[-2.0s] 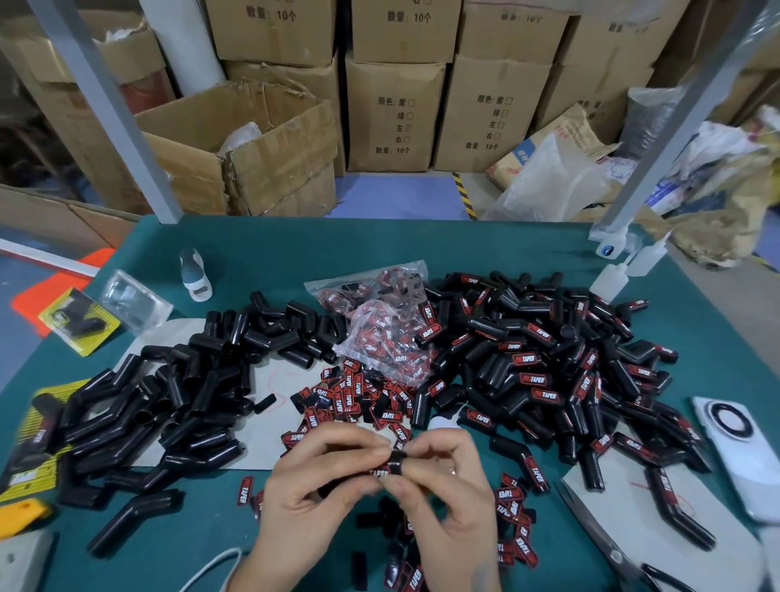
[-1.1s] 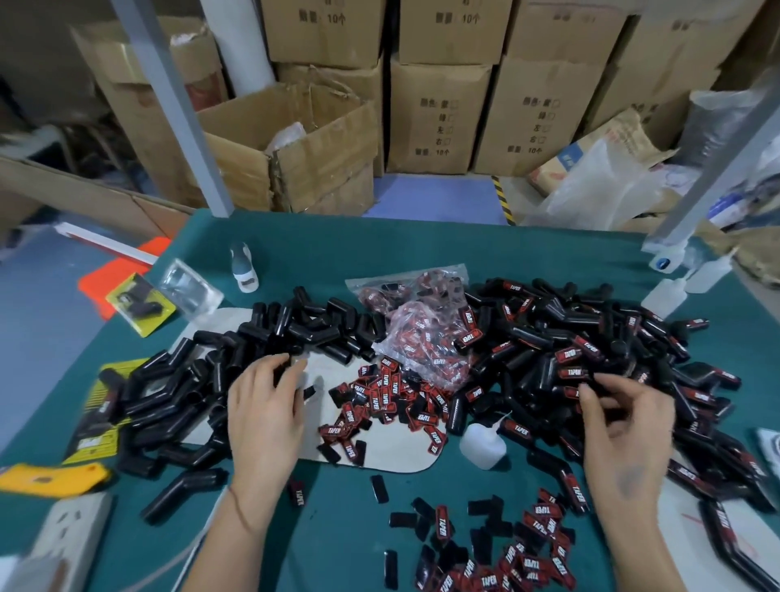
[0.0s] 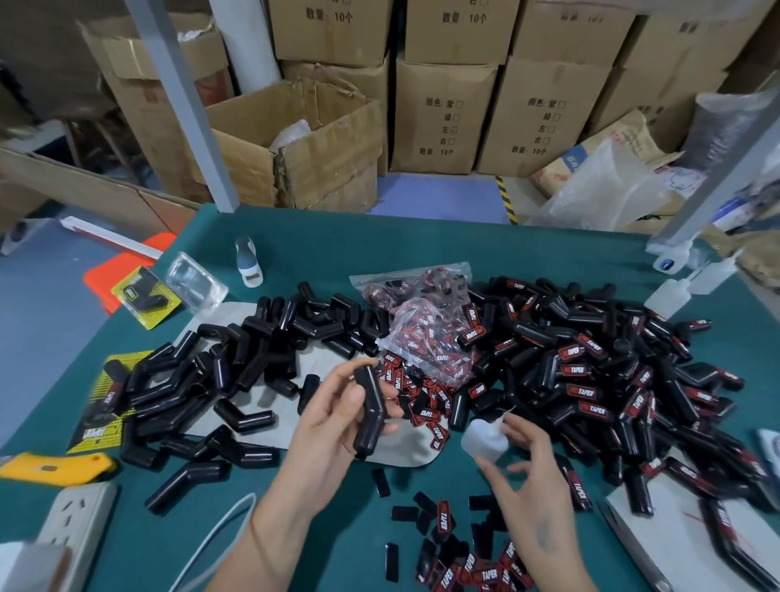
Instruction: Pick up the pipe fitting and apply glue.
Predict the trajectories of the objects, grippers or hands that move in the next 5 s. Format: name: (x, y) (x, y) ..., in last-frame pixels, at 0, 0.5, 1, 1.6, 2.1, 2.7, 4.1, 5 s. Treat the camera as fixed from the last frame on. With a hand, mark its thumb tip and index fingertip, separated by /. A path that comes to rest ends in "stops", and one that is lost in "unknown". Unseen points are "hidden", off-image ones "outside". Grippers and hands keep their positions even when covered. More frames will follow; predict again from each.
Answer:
plain black elbow pipe fitting: (373, 409) (385, 410) (376, 392) (386, 395) (388, 401) (391, 409) (390, 422) (388, 424)
white squeeze glue bottle: (484, 441) (475, 427) (517, 408) (498, 414) (504, 413) (511, 412) (533, 438) (533, 441)
left hand: (364, 390)/(376, 364) (386, 405)/(393, 374) (387, 399)/(392, 374) (380, 402)/(385, 364) (380, 410)/(382, 362) (388, 417)/(384, 362) (395, 433)/(394, 371) (396, 429)/(394, 371)
right hand: (471, 460)/(496, 421) (468, 424)/(464, 392) (501, 416)/(511, 392) (507, 413)/(494, 409) (498, 433)/(505, 394) (505, 432)/(509, 388) (519, 447)/(541, 419) (525, 454)/(546, 417)

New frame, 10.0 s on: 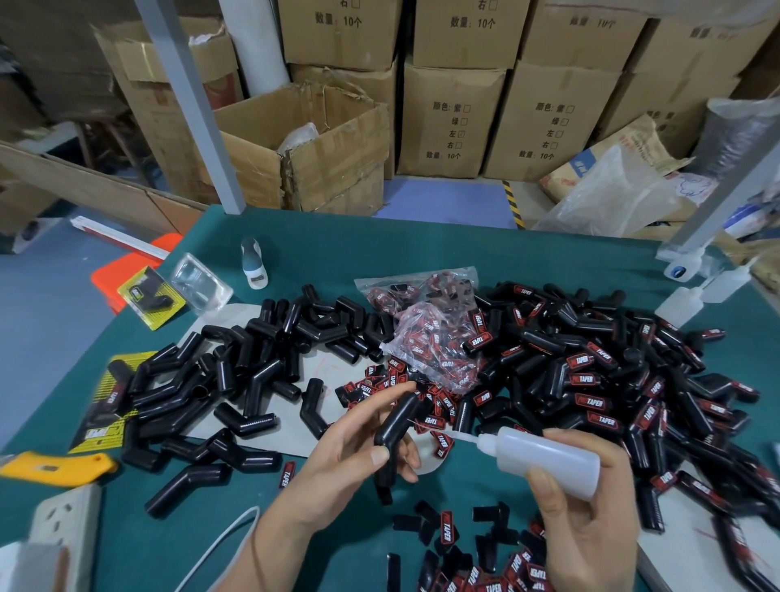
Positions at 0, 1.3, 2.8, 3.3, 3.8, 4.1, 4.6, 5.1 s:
right hand: (523, 470)/(556, 439) (518, 478)/(543, 447) (535, 477)/(550, 437) (534, 478)/(550, 439) (539, 475)/(556, 438) (538, 480)/(556, 442) (528, 476)/(554, 441) (524, 474)/(558, 441)

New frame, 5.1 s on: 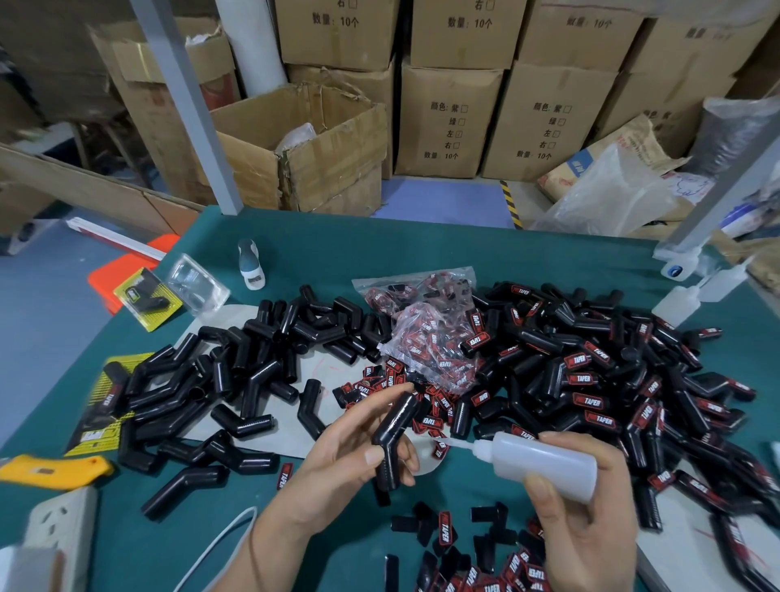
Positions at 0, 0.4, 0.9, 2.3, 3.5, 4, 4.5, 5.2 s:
plain black elbow pipe fitting: (386, 438) (387, 439) (388, 439) (391, 443) (405, 443) (417, 437) (424, 413) (427, 417)
white squeeze glue bottle: (542, 465) (539, 468) (547, 464) (555, 461) (564, 451) (577, 452) (569, 464) (570, 463)
left hand: (387, 442)/(400, 386) (393, 441)/(400, 386) (395, 441)/(403, 386) (395, 444)/(406, 388) (416, 453)/(384, 410) (408, 439)/(414, 446) (401, 434)/(410, 418) (397, 438)/(407, 431)
right hand: (521, 474)/(555, 441) (534, 481)/(553, 444) (538, 474)/(556, 437) (548, 473)/(569, 438) (548, 451)/(573, 423) (570, 446)/(563, 429) (570, 455)/(562, 431) (579, 454)/(568, 429)

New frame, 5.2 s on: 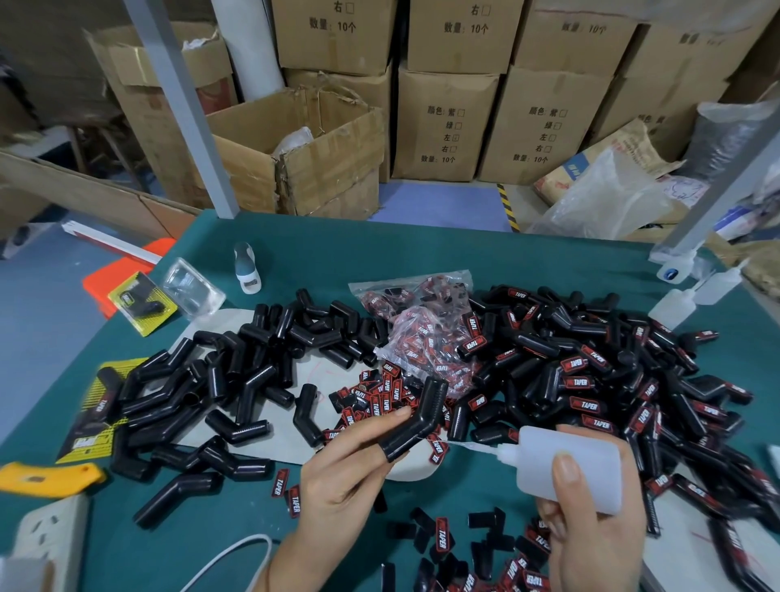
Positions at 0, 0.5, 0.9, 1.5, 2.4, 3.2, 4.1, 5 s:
left hand: (393, 443)/(403, 436) (388, 448)/(399, 445) (388, 448)/(403, 444) (392, 446)/(407, 437) (389, 443)/(400, 449) stops
right hand: (575, 460)/(564, 433) (574, 463)/(562, 434) (567, 464)/(558, 435) (568, 465)/(560, 435) (565, 469)/(557, 437) (573, 469)/(563, 436) (563, 473)/(555, 438) (556, 472)/(553, 438)

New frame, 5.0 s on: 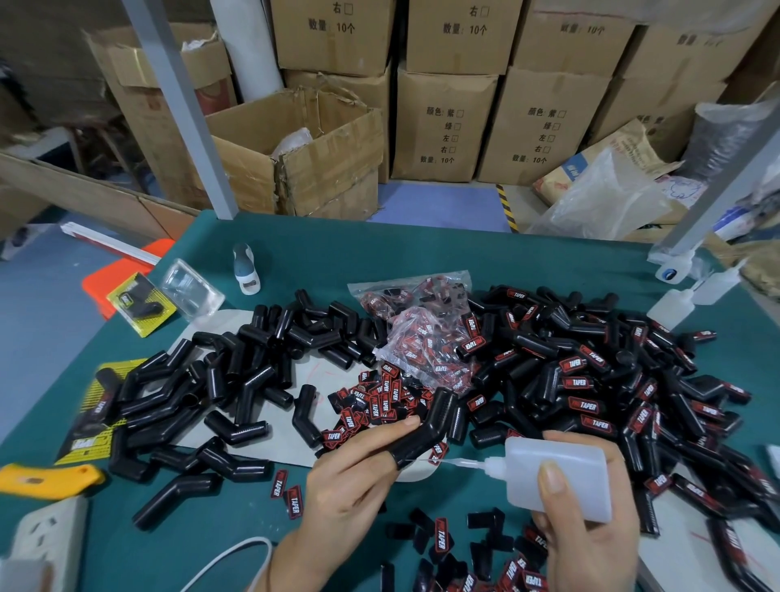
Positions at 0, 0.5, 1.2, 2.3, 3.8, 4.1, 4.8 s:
white squeeze glue bottle: (556, 478) (556, 478) (564, 476) (567, 475) (566, 476) (572, 475) (559, 479)

